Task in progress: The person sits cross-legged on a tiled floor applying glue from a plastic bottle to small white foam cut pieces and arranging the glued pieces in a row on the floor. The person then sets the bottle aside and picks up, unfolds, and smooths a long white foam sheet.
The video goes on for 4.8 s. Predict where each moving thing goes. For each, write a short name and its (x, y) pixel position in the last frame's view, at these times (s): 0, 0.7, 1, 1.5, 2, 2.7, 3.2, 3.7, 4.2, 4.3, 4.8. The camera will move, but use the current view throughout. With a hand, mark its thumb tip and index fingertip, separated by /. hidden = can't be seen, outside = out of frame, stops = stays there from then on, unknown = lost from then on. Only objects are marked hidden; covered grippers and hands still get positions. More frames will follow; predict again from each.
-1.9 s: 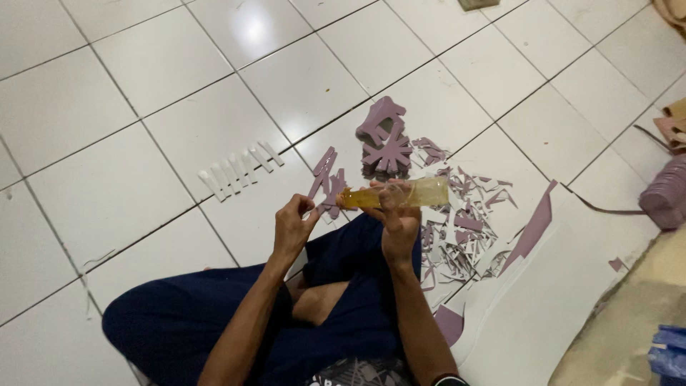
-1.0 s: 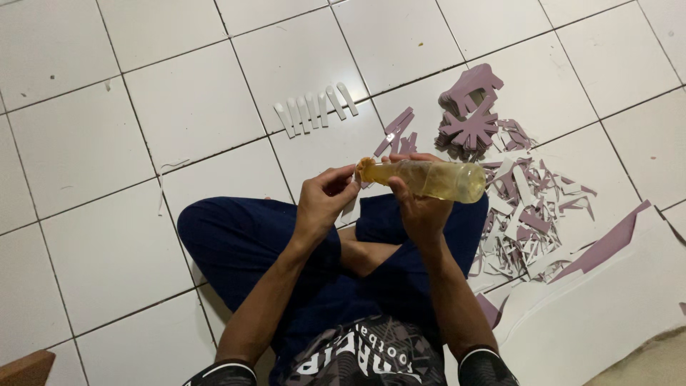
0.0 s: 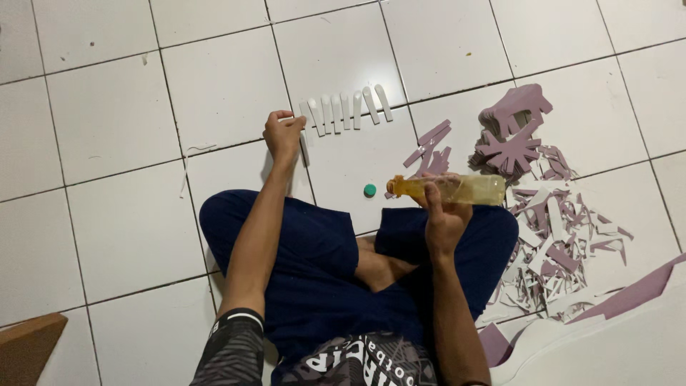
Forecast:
clear plastic bottle of yellow glue: (448, 189) (526, 202) (530, 217) (495, 214) (469, 214) (457, 184) (463, 187) (533, 208) (519, 216) (512, 211) (472, 209)
small white and mauve foam strip: hidden (401, 189) (428, 184) (398, 207) (392, 220) (300, 129) (296, 123) stops
small white and mauve foam strip: hidden hidden hidden hidden hidden hidden hidden hidden (420, 185) (418, 189) (377, 205)
left hand: (304, 118)/(291, 115) (348, 139)/(346, 131) (408, 190)/(405, 182) (396, 201)/(399, 189) (398, 209)/(401, 191) (297, 124)/(285, 118) (289, 118)/(277, 115) (391, 174)/(391, 166) (418, 184)/(422, 181) (412, 184)/(415, 178) (380, 200)/(379, 183)
right hand: (431, 186)/(444, 174) (521, 193)/(523, 186) (527, 211)/(531, 198) (469, 208)/(490, 191) (443, 208)/(461, 190) (445, 179)/(453, 168) (456, 182)/(458, 173) (556, 211)/(531, 192) (545, 220)/(518, 206) (538, 214)/(510, 199) (448, 208)/(467, 184)

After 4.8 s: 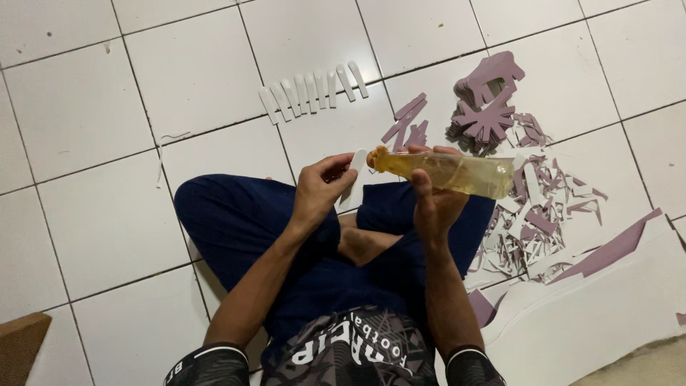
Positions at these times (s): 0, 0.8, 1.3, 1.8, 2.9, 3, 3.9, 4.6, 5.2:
clear plastic bottle of yellow glue: (442, 170) (428, 156) (402, 150) (419, 153) (500, 173) (495, 173) (459, 160) (480, 165) (488, 171)
small white and mauve foam strip: (353, 177) (345, 177) (258, 106) stops
small white and mauve foam strip: hidden hidden hidden hidden (404, 149) (394, 160) (377, 173) (368, 75) (370, 78)
left hand: (355, 172)/(354, 156) (348, 173)/(350, 159) (254, 100)/(241, 95) (247, 105)/(236, 99) (401, 147)/(402, 138) (393, 158)/(394, 146) (380, 173)/(384, 154) (363, 74)/(349, 69) (399, 118)/(396, 106)
right hand: (418, 170)/(436, 147) (403, 153)/(420, 135) (382, 151)/(393, 140) (404, 151)/(415, 140) (490, 168)/(503, 156) (475, 167)/(495, 153) (432, 154)/(452, 136) (481, 162)/(478, 154) (491, 167)/(486, 158)

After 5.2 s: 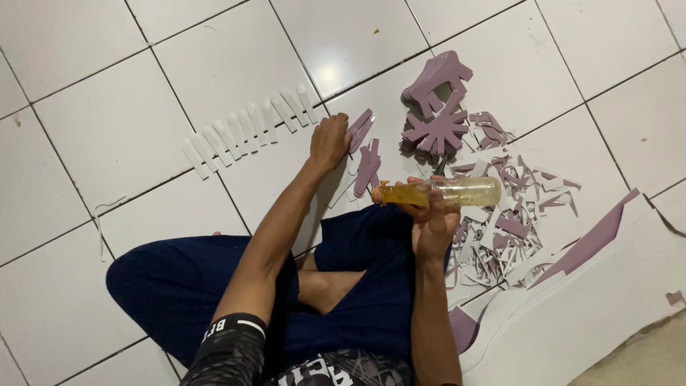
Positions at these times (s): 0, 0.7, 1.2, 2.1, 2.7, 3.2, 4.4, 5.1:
clear plastic bottle of yellow glue: (438, 193) (405, 176) (389, 236) (435, 199) (458, 203) (465, 204) (429, 192) (445, 199)
small white and mauve foam strip: (359, 122) (312, 205) (293, 244) (301, 138) (314, 122) stops
small white and mauve foam strip: hidden hidden hidden (345, 151) (345, 151) (356, 163) (293, 163) (305, 126)
left hand: (350, 133)/(345, 121) (316, 197)/(309, 173) (305, 223)/(305, 200) (298, 130)/(287, 126) (323, 126)/(317, 119) (353, 160)/(353, 151) (285, 168)/(280, 151) (299, 124)/(286, 125)
right hand: (439, 191)/(436, 178) (437, 169)/(402, 160) (352, 244)/(381, 199) (420, 198)/(435, 177) (448, 200)/(457, 182) (451, 200)/(466, 179) (411, 188)/(425, 167) (434, 196)/(443, 180)

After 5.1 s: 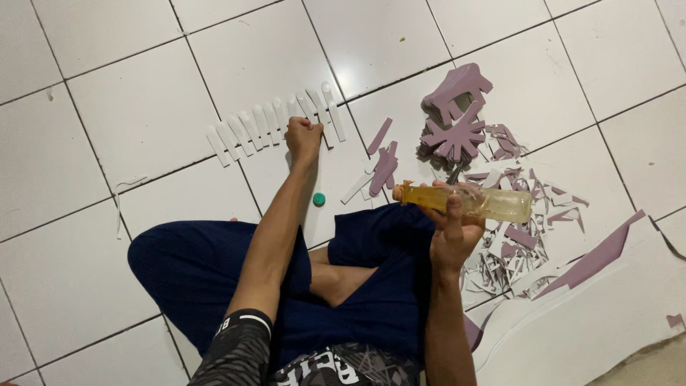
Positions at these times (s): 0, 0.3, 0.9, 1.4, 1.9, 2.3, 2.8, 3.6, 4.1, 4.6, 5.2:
clear plastic bottle of yellow glue: (464, 200) (475, 203) (476, 197) (445, 196) (419, 230) (417, 209) (445, 200) (480, 209) (441, 215) (429, 219) (447, 201)
small white and mauve foam strip: (378, 136) (378, 136) (366, 159) (330, 212) (328, 226) (326, 224) (310, 134) stops
small white and mauve foam strip: (357, 188) (357, 188) (357, 188) (357, 188) (357, 188) (357, 188) (357, 188) (377, 164) (353, 218) (346, 230) (292, 134)
left hand: (320, 123)/(308, 122) (349, 131)/(343, 129) (357, 150)/(361, 142) (334, 204)/(335, 184) (335, 216)/(336, 197) (332, 219)/(332, 198) (306, 125)/(293, 124) (364, 183)/(362, 173) (359, 206)/(360, 189) (358, 218)/(360, 198) (292, 136)/(278, 133)
right hand: (455, 196)/(463, 183) (467, 198)/(474, 183) (499, 196)/(471, 183) (448, 202)/(438, 176) (383, 232)/(410, 198) (379, 207)/(404, 182) (433, 195)/(443, 181) (471, 204)/(478, 188) (412, 214)/(434, 191) (398, 216)/(422, 193) (426, 199)/(443, 184)

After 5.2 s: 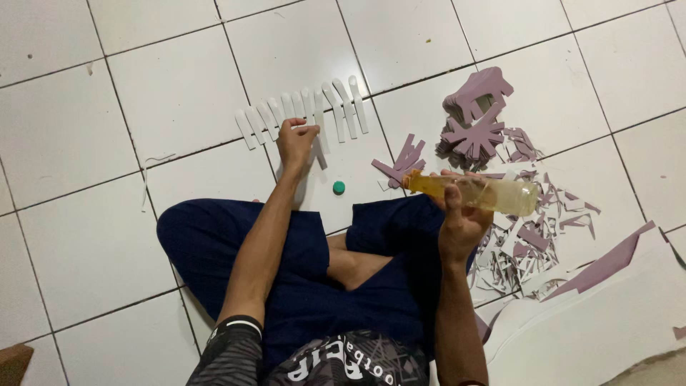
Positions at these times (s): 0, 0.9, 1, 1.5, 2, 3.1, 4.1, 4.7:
clear plastic bottle of yellow glue: (472, 191) (513, 206) (514, 208) (461, 204) (447, 200) (485, 196) (478, 193) (467, 217)
small white and mauve foam strip: (387, 170) (397, 179) (404, 173) (372, 203) (363, 213) (314, 131) stops
small white and mauve foam strip: hidden hidden hidden hidden hidden hidden (391, 172) (372, 207)
left hand: (317, 126)/(304, 123) (390, 181)/(394, 175) (396, 177)/(400, 170) (373, 191)/(375, 174) (372, 200)/(375, 180) (318, 133)/(310, 129) (392, 168)/(389, 162) (378, 193)/(379, 172)
right hand: (451, 187)/(468, 175) (501, 198)/(515, 185) (504, 200)/(515, 185) (430, 199)/(455, 178) (417, 195)/(439, 175) (477, 191)/(484, 179) (516, 192)/(485, 179) (434, 213)/(463, 191)

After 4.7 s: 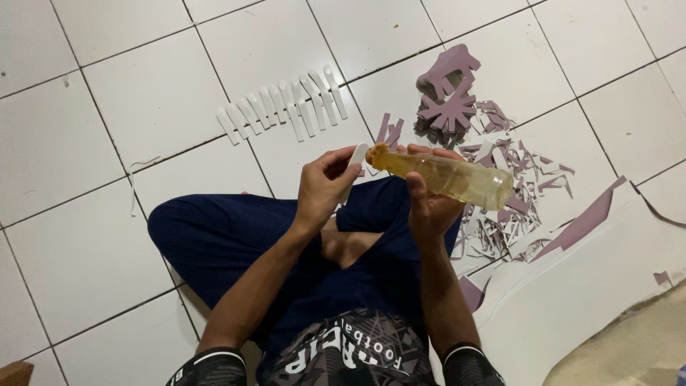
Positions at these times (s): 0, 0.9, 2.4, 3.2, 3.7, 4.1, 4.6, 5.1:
clear plastic bottle of yellow glue: (442, 174) (453, 156) (430, 155) (428, 166) (402, 180) (412, 153) (417, 153) (436, 151)
small white and mauve foam strip: (353, 172) (282, 129) stops
small white and mauve foam strip: (350, 172) (350, 172) (345, 175) (329, 182) (330, 197) (320, 181) (269, 133) (273, 133)
left hand: (359, 166)/(358, 147) (277, 120)/(264, 115) (335, 181)/(335, 169) (329, 178)/(324, 159) (334, 187)/(333, 168) (319, 179)/(317, 161) (265, 125)/(251, 127) (269, 129)/(263, 126)
right hand: (412, 173)/(436, 151) (449, 152)/(447, 141) (449, 151)/(424, 144) (416, 168)/(422, 145) (370, 186)/(393, 157) (395, 151)/(405, 134) (412, 149)/(411, 140) (458, 146)/(433, 140)

